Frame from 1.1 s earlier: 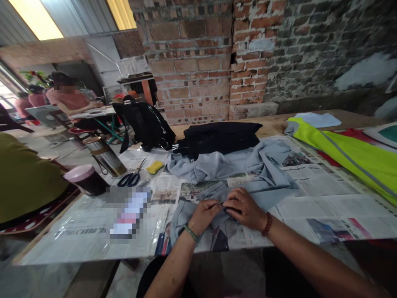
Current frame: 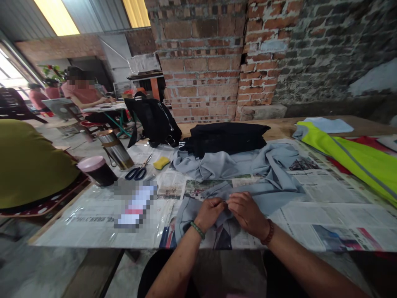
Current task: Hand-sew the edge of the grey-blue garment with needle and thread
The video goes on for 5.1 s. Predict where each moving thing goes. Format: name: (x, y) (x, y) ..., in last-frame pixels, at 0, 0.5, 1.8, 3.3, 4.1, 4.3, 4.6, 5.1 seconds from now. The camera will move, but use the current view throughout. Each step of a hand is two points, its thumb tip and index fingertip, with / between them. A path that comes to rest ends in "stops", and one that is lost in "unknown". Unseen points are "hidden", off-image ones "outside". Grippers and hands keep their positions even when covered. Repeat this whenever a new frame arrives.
grey-blue garment: (256, 189) (257, 189) (253, 193) (259, 195) (264, 192) stops
sewing needle with thread: (226, 203) (227, 202) (267, 129) (282, 177) (253, 206) stops
left hand: (226, 204)/(221, 212) (227, 206)/(222, 214) (227, 205)/(220, 213) (237, 203)/(236, 204) (248, 203)/(249, 204) (250, 204)/(251, 205) (249, 205)/(252, 204) (249, 208)/(253, 208)
right hand: (233, 209)/(227, 208) (233, 196)/(231, 196) (264, 126)/(268, 130) (285, 179)/(283, 180) (258, 213)/(254, 215) (257, 209)/(254, 213) stops

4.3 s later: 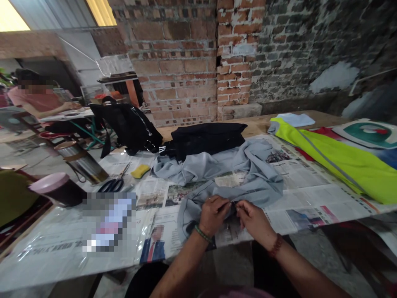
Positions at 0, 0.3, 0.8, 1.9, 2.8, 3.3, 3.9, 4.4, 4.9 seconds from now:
grey-blue garment: (244, 191) (245, 191) (245, 190) (244, 188) (245, 181) (247, 179) (241, 186) (244, 190) (244, 190)
sewing needle with thread: (234, 204) (234, 204) (233, 204) (230, 203) (229, 198) (229, 194) (231, 181) (234, 164) (252, 140)
right hand: (238, 208)/(235, 212) (238, 208)/(236, 213) (236, 207)/(235, 213) (233, 207)/(233, 212) (230, 200)/(229, 201) (229, 192)/(231, 194) (229, 183)/(232, 184) (233, 167)/(234, 167) (251, 142)/(253, 142)

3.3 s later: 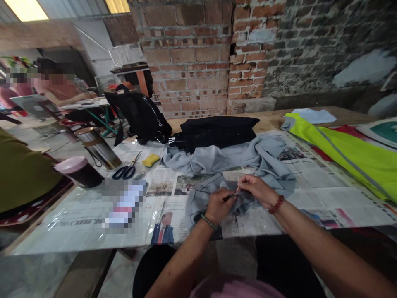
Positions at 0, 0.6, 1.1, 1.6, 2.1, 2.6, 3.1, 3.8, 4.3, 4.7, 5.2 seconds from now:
grey-blue garment: (257, 173) (251, 180) (252, 184) (253, 184) (254, 184) (253, 183) (253, 183) (255, 174) (255, 175) (257, 174) (257, 178)
sewing needle with thread: (238, 187) (240, 174) (244, 157) (266, 133) (272, 121) (275, 112) (269, 107) (232, 188) (232, 191) (228, 177) (227, 184)
right hand: (238, 184)/(240, 187) (238, 176)/(241, 177) (243, 160)/(244, 160) (264, 135)/(266, 135) (270, 124)/(273, 122) (274, 113)/(276, 112) (267, 111)/(268, 110) (241, 188)/(234, 192) (239, 190)/(232, 194) (233, 188)/(227, 177) (226, 185)/(229, 187)

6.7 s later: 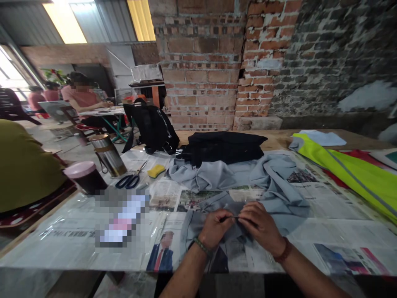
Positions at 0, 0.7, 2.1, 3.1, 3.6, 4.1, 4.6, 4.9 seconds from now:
sewing needle with thread: (237, 218) (234, 217) (264, 134) (238, 226) (235, 221) (236, 218) stops
left hand: (235, 219)/(235, 223) (234, 219)/(234, 224) (233, 219)/(233, 220) (230, 216)/(230, 216) (231, 217)/(231, 217) (233, 218)/(234, 220) stops
right hand: (241, 220)/(238, 219) (236, 217)/(235, 221) (261, 136)/(263, 137) (239, 231)/(239, 239) (236, 224)/(235, 231) (236, 220)/(235, 227) (254, 216)/(250, 211) (245, 215)/(232, 196)

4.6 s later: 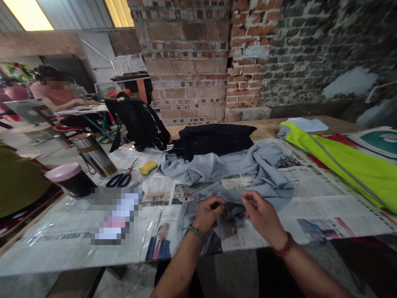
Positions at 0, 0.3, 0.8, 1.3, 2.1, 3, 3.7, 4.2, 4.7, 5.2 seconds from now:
sewing needle with thread: (226, 206) (225, 205) (226, 205) (224, 199) (223, 186) (238, 145) (257, 122) (224, 183) (222, 196) (222, 198)
right hand: (242, 202)/(240, 198) (235, 202)/(223, 186) (242, 202)/(237, 194) (225, 198)/(225, 200) (223, 188)/(226, 191) (237, 147)/(237, 148) (254, 124)/(254, 125) (232, 183)/(227, 186) (227, 197)/(225, 202) (228, 197)/(223, 201)

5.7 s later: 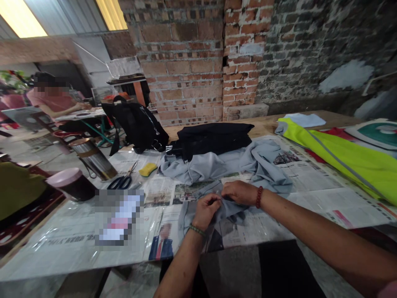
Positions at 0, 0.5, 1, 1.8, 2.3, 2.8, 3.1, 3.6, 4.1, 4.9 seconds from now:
sewing needle with thread: (221, 196) (222, 196) (223, 193) (223, 196) (220, 197) (222, 199) (220, 201) (221, 200) (220, 199) (220, 184)
right hand: (227, 195)/(225, 201) (228, 194)/(222, 200) (225, 190)/(222, 191) (221, 192)/(226, 198) (219, 195)/(223, 202) (227, 206)/(222, 200) (223, 206)/(221, 206) (224, 205)/(221, 205) (224, 206)/(220, 210) (221, 185)/(221, 185)

